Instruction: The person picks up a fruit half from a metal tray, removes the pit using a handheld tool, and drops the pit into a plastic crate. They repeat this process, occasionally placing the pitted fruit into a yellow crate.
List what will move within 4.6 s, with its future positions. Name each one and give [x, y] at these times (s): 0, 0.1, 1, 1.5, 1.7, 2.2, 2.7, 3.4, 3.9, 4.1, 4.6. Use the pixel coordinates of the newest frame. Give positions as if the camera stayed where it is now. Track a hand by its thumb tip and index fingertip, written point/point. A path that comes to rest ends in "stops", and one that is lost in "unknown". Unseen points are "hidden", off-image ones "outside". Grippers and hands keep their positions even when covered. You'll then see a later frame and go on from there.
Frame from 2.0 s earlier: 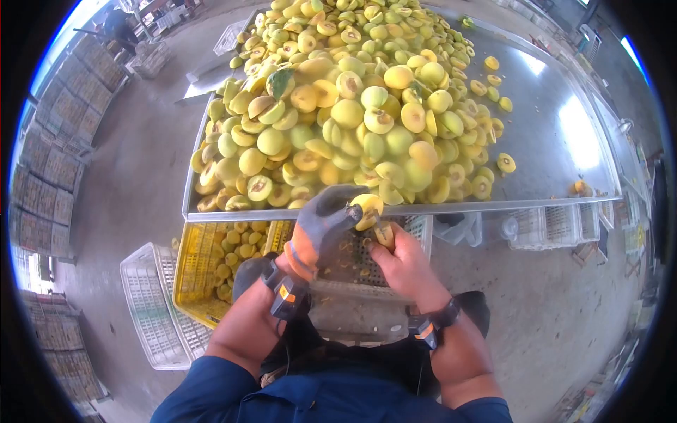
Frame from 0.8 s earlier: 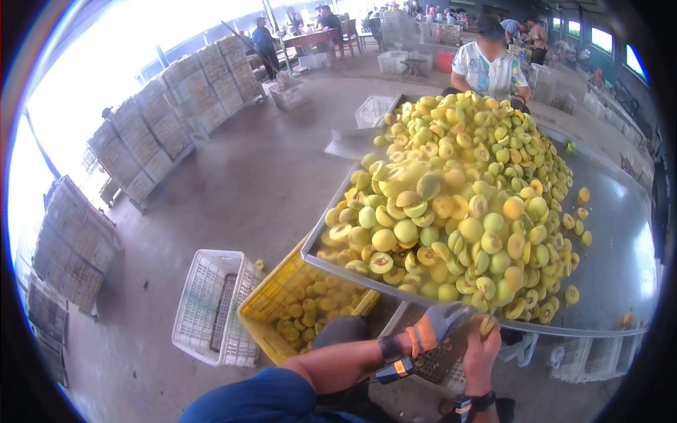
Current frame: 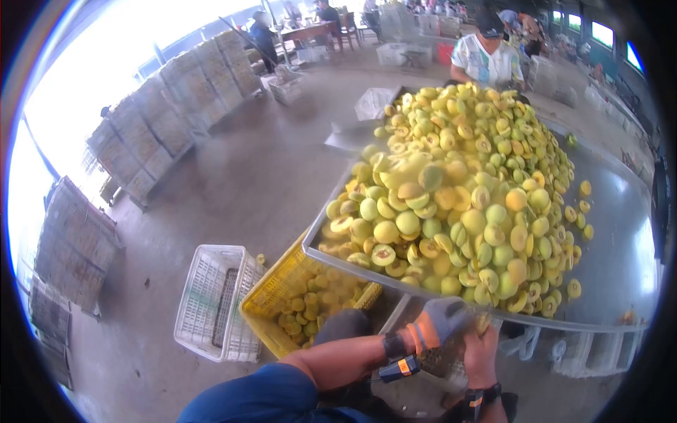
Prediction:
wooden-handled pitting tool: [482, 324] [482, 324] [459, 330] [457, 329] [454, 330] [446, 333] [446, 343] [447, 345] [451, 334] [455, 330] [463, 329]
yellow peach half: hidden hidden hidden hidden hidden hidden hidden hidden hidden [442, 249] [457, 308]
left hand: [465, 312]/[464, 306] [467, 318]/[468, 307] [465, 301]/[465, 302] [460, 311]/[465, 299] [454, 312]/[464, 294] [453, 289]/[461, 297] [462, 297]/[467, 306] [342, 266]/[342, 255] [445, 250]/[450, 232] [444, 255]/[445, 241] [455, 317]/[456, 303]
right hand: [465, 326]/[464, 326] [464, 325]/[461, 327] [450, 338]/[453, 330] [447, 336]/[447, 329] [443, 344]/[439, 341] [434, 340]/[433, 339] [430, 353]/[431, 357] [437, 356]/[441, 357] [443, 345]/[449, 342] [449, 340]/[454, 337] [457, 338]/[464, 335]

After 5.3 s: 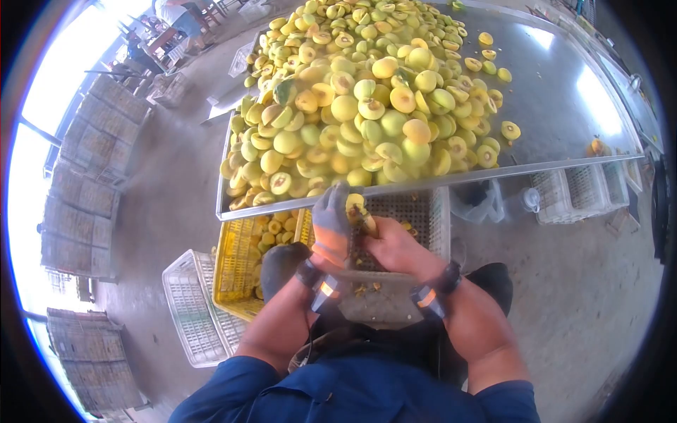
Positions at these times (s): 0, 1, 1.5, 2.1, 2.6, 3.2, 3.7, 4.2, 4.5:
wooden-handled pitting tool: [366, 222] [369, 235] [377, 237] [372, 224] [379, 208] [379, 206] [361, 219] [363, 233] [370, 240]
yellow peach half: hidden hidden hidden hidden [351, 171] [369, 187] [358, 202] [365, 213] [318, 206]
left hand: [352, 204]/[345, 182] [365, 210]/[360, 188] [268, 200]/[271, 197] [359, 131]/[339, 123] [346, 169]/[341, 152] [367, 196]/[358, 179] [353, 198]/[353, 182] [363, 209]/[361, 194] [309, 195]/[305, 182]
right hand: [358, 240]/[356, 237] [359, 252]/[365, 260] [369, 253]/[377, 255] [369, 238]/[377, 235] [372, 222]/[373, 217] [370, 217]/[374, 213] [351, 238]/[353, 242] [354, 250]/[359, 258] [365, 257]/[373, 261]

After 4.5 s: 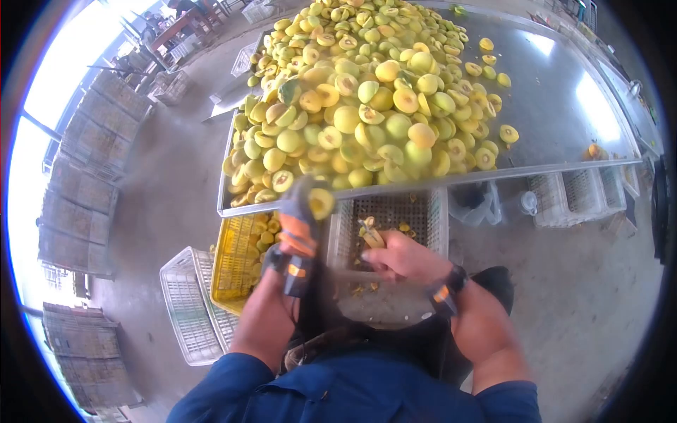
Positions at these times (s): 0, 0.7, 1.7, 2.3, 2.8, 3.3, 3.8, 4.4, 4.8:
wooden-handled pitting tool: [371, 237] [379, 216] [381, 212] [374, 207] [373, 206] [366, 219] [365, 234] [376, 228] [376, 205]
yellow peach half: [330, 139] [330, 139] [330, 139] [324, 147] [357, 191] [355, 202] [344, 199] hidden hidden
left hand: [311, 192]/[308, 179] [367, 131]/[355, 111] [259, 204]/[248, 186] [328, 149]/[318, 133] [356, 195]/[351, 181] [348, 200]/[346, 181] [338, 191]/[343, 180] [296, 171]/[288, 159] [351, 161]/[344, 158]
right hand: [367, 254]/[374, 258] [375, 230]/[383, 229] [377, 224]/[386, 222] [372, 218]/[380, 215] [371, 218]/[377, 213] [356, 232]/[360, 240] [361, 253]/[366, 260] [372, 240]/[380, 237] [372, 216]/[378, 213]

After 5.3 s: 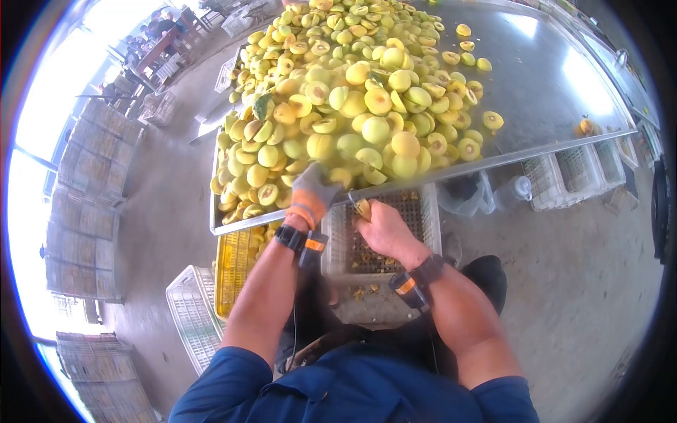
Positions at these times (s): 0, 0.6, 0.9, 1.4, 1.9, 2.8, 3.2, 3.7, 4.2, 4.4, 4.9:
wooden-handled pitting tool: [362, 208] [359, 207] [358, 212] [358, 205] [350, 221] [355, 219] [370, 198] [401, 183] [390, 194] [388, 194] [375, 210]
yellow-green peach half: [340, 178] [347, 195] [343, 198] [343, 195] [335, 209] [338, 202] [357, 207] [378, 197] [360, 201] [358, 204] [343, 203]
green leaf: hidden [328, 193] [324, 194] [323, 202] [336, 224] [310, 185] [334, 184] [359, 194] [353, 175] [365, 178] [359, 198]
left hand: [339, 187]/[326, 166] [344, 205]/[334, 197] [344, 208]/[331, 201] [347, 206]/[335, 197] [330, 204]/[331, 189] [333, 194]/[330, 178] [349, 202]/[353, 184] [346, 215]/[348, 190] [354, 208]/[360, 190] [353, 206]/[363, 191] [345, 194]/[344, 186]
right hand: [357, 220]/[364, 214] [358, 222]/[361, 218] [354, 226]/[358, 221] [362, 218]/[367, 211] [349, 232]/[351, 225] [350, 229]/[355, 222] [355, 211]/[361, 197] [382, 189]/[386, 188] [370, 199]/[372, 195] [370, 202]/[371, 200] [361, 216]/[366, 214]

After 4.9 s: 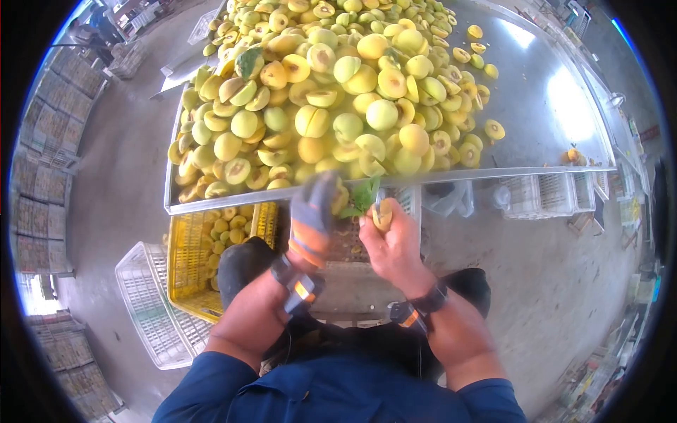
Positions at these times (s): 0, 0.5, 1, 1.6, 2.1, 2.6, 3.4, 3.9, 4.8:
wooden-handled pitting tool: [381, 215] [364, 216] [357, 223] [357, 223] [352, 225] [347, 243] [347, 236] [353, 207] [353, 157]
yellow peach half: hidden hidden hidden hidden hidden hidden hidden [324, 149] [279, 169]
left hand: [343, 188]/[341, 177] [345, 199]/[348, 182] [345, 201]/[345, 182] [354, 197]/[350, 185] [340, 184]/[343, 180] [348, 191]/[352, 179] [320, 119]/[304, 97] [326, 160]/[321, 125] [275, 186]/[277, 141]
right hand: [364, 220]/[368, 216] [354, 228]/[362, 218] [348, 236]/[348, 228] [341, 229]/[345, 239] [339, 235]/[346, 240] [336, 259]/[349, 271] [340, 249]/[346, 246] [344, 220]/[348, 213] [329, 159]/[337, 148]

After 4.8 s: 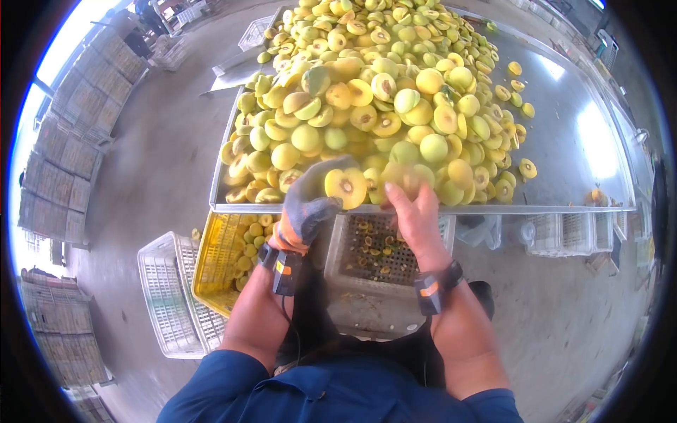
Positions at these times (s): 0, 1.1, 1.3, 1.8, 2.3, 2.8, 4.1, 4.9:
wooden-handled pitting tool: [410, 185] [391, 226] [385, 229] [414, 213] [404, 224] [392, 227] [395, 266] [433, 219]
yellow peach half: [345, 187] [384, 217] [380, 221] [390, 214] [393, 200] [396, 207] hidden hidden
yellow peach half: hidden hidden hidden hidden hidden hidden [398, 194] [411, 228]
left hand: [343, 202]/[343, 161] [380, 196]/[388, 187] [376, 200]/[381, 195] [385, 207]/[387, 192] [390, 210]/[381, 185] [389, 215]/[388, 193] [243, 198]/[235, 193] [401, 241]/[415, 210]
right hand: [391, 184]/[395, 175] [385, 238]/[395, 226] [377, 241]/[385, 230] [400, 221]/[402, 210] [396, 233]/[402, 219] [383, 239]/[382, 221] [385, 276]/[392, 286] [425, 222]/[414, 222]

